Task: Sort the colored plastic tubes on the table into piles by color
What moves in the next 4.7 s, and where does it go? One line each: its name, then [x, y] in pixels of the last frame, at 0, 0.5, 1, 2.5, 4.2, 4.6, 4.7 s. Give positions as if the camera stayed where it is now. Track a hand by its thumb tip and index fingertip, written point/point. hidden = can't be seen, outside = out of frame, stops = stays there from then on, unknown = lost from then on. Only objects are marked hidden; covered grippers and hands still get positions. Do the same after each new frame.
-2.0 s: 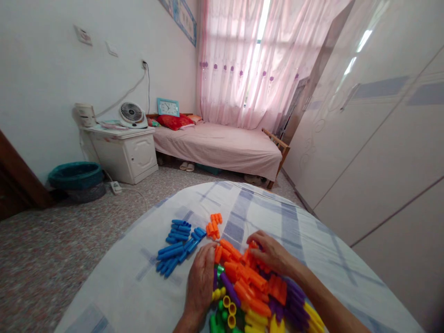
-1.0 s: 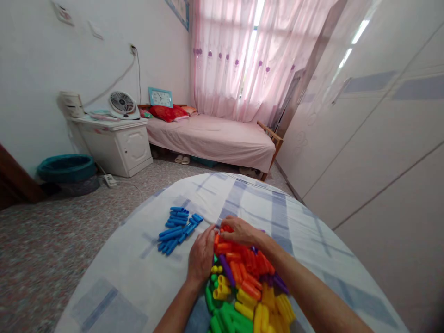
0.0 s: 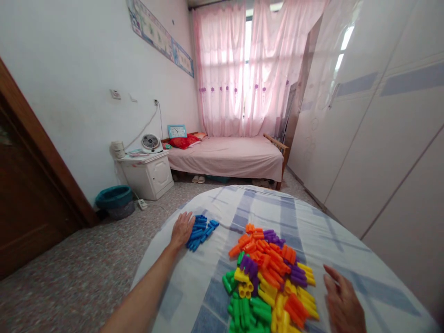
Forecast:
pile of multicolored plastic tubes: [267, 279] [267, 279] [266, 293] [259, 266] [259, 256] stops
bunch of blue plastic tubes: [200, 231] [227, 241] [236, 249] hidden hidden hidden hidden
left hand: [196, 218]/[197, 215] [229, 224]/[232, 223] [284, 279]/[287, 263] [249, 239]/[252, 224] [246, 266]/[247, 255] [254, 237]/[255, 229] [248, 236]/[247, 226]
right hand: [325, 276]/[322, 268] [319, 275]/[316, 268] [318, 275]/[313, 266] [275, 252]/[275, 231] [264, 263]/[265, 249] [271, 228]/[271, 222] [277, 229]/[277, 223]

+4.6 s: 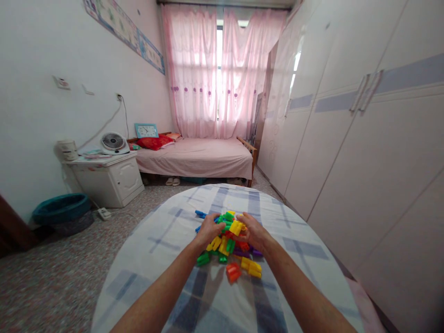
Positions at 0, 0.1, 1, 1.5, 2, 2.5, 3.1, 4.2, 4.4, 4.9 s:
left hand: [225, 225]/[226, 219] [220, 225]/[219, 217] [219, 226]/[221, 220] [219, 218]/[224, 216] [202, 211]/[205, 208] [216, 200]/[218, 202] [218, 251]/[220, 228] [224, 228]/[225, 214] [222, 223]/[223, 207] [210, 281]/[209, 250]
right hand: [237, 215]/[238, 211] [242, 215]/[244, 211] [243, 232]/[243, 227] [255, 224]/[251, 222] unknown

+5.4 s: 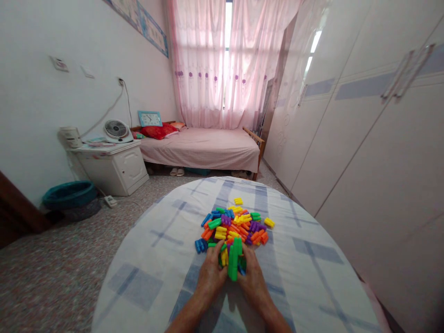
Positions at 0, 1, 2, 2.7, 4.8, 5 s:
left hand: [226, 265]/[225, 241] [204, 235]/[204, 228] [204, 223]/[206, 217] [196, 241]/[197, 234] unknown

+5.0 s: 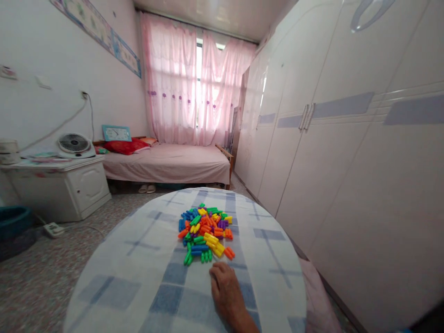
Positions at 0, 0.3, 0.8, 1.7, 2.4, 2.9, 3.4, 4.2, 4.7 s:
pile of multicolored plastic tubes: [205, 231] [205, 231] [205, 231] [206, 226] [206, 221] [206, 227] [205, 230] [206, 232] [207, 234]
right hand: [216, 279]/[208, 276] [216, 279]/[208, 276] [220, 274]/[215, 259] [214, 259]/[211, 234] [209, 220]/[211, 215] [226, 215]/[228, 212] [219, 226]/[222, 222] [214, 207]/[213, 205] [224, 203]/[223, 203]

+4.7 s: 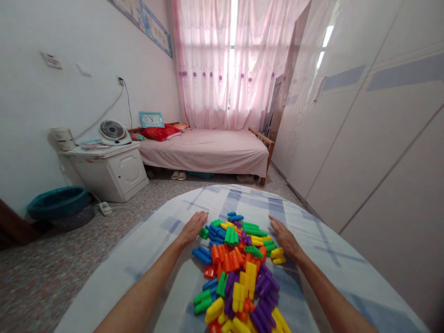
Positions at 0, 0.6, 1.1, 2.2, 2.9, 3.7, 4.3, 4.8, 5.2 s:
pile of multicolored plastic tubes: [239, 268] [239, 277] [240, 291] stops
purple tube block: hidden hidden hidden hidden hidden [235, 251] [226, 246] [217, 288] [217, 288]
left hand: [207, 217]/[211, 215] [237, 223]/[240, 221] [211, 255]/[217, 246] [253, 225]/[243, 235] [176, 303]/[180, 281] [237, 252]/[231, 246] [219, 240]/[222, 244] [200, 280]/[197, 261] [207, 285]/[204, 265]
right hand: [270, 222]/[266, 217] [240, 230]/[236, 224] [281, 280]/[272, 261] outside/[308, 325] outside/[308, 319] [298, 298]/[290, 284] [297, 298]/[288, 285] [299, 300]/[290, 286] [289, 301]/[283, 289]

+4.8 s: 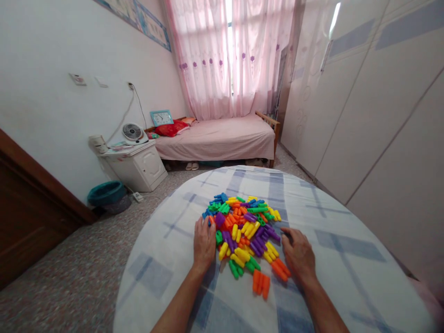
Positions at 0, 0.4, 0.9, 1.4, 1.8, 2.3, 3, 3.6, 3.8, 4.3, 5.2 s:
pile of multicolored plastic tubes: [241, 233] [241, 233] [241, 233] [241, 233] [242, 230] [241, 227] stops
purple tube block: [273, 234] [272, 233] [277, 231] [246, 227] [246, 227] hidden hidden hidden hidden hidden hidden
left hand: [213, 226]/[211, 217] [218, 229]/[216, 220] [220, 229]/[217, 219] [220, 228]/[217, 219] [220, 228]/[218, 219] [220, 227]/[217, 219] [220, 227]/[217, 218] [218, 226]/[216, 218] [218, 226]/[216, 218] [218, 228]/[216, 217] [226, 204]/[227, 199]
right hand: [285, 236]/[280, 230] [277, 236]/[275, 232] [285, 233]/[282, 231] [264, 237]/[263, 226] [264, 287]/[265, 243] [250, 246]/[259, 224] [245, 253]/[249, 229] [276, 241]/[277, 232] stops

